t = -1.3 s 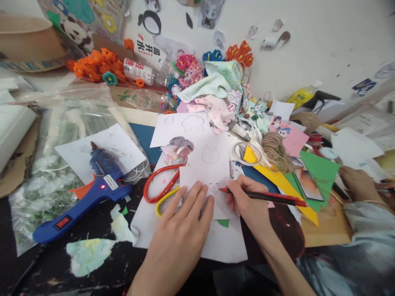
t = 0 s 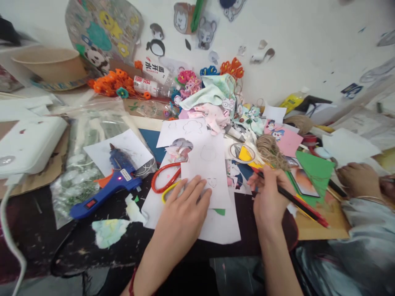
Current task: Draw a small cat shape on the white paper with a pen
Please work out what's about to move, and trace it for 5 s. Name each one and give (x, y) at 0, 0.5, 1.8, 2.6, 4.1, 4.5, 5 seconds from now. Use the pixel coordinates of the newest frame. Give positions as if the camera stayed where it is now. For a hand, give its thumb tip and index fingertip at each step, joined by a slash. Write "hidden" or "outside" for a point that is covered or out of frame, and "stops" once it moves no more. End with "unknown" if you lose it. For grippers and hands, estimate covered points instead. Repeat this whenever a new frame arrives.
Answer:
red and black pen: (288, 196) (281, 198) (257, 199) (253, 196) (207, 181) (206, 181) (203, 183)
left hand: (203, 203)/(211, 192) (206, 202)/(210, 193) (211, 203)/(218, 192) (207, 201)/(211, 209) (222, 189)/(218, 191) stops
right hand: (265, 165)/(263, 179) (261, 173)/(263, 171) (239, 181)/(239, 170) (244, 178)/(249, 164) (234, 216)/(219, 209) stops

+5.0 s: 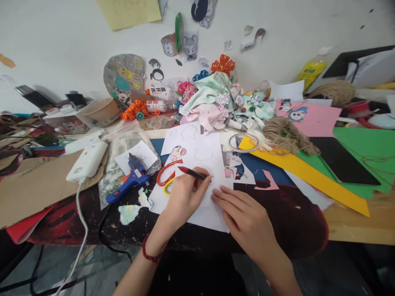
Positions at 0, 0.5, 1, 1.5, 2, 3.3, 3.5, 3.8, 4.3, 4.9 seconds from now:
red and black pen: (193, 173) (198, 174) (197, 173) (224, 218) (235, 182) (228, 200) stops
left hand: (210, 178)/(209, 179) (211, 179)/(211, 181) (210, 178)/(209, 180) (237, 234)/(227, 247) (202, 198)/(206, 189) (198, 199)/(205, 189) stops
right hand: (225, 204)/(211, 197) (224, 204)/(208, 197) (225, 205)/(208, 198) (229, 198)/(219, 185) (213, 155)/(223, 151) (211, 178)/(216, 198) (212, 178)/(216, 197) stops

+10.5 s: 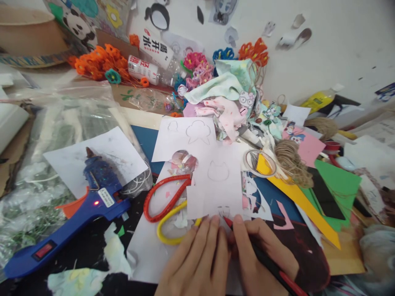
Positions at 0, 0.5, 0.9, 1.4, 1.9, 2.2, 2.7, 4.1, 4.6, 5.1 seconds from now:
red and black pen: (262, 259) (264, 259) (267, 258) (268, 259) (268, 260) (264, 259) (264, 258) (272, 206) stops
right hand: (234, 217)/(235, 242) (236, 216)/(237, 240) (239, 216)/(238, 240) (240, 215)/(238, 240) (239, 217)/(239, 243) (238, 218)/(238, 244) (238, 217)/(237, 242) (229, 206)/(246, 224) (229, 207)/(244, 222) (229, 207)/(243, 222)

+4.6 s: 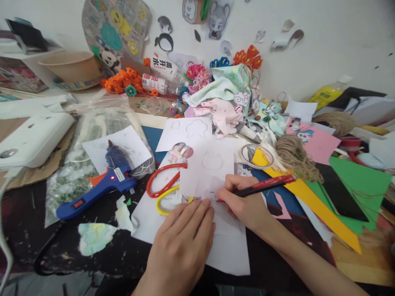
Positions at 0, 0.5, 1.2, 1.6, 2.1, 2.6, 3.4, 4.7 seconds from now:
red and black pen: (257, 187) (256, 188) (257, 188) (273, 189) (285, 181) (272, 186) (258, 186) (256, 187)
right hand: (219, 191)/(232, 202) (219, 191)/(231, 203) (221, 189)/(235, 203) (224, 169)/(233, 179) (233, 172)/(245, 192) (223, 169)/(230, 178) (223, 187)/(233, 202) (218, 186)/(231, 202)

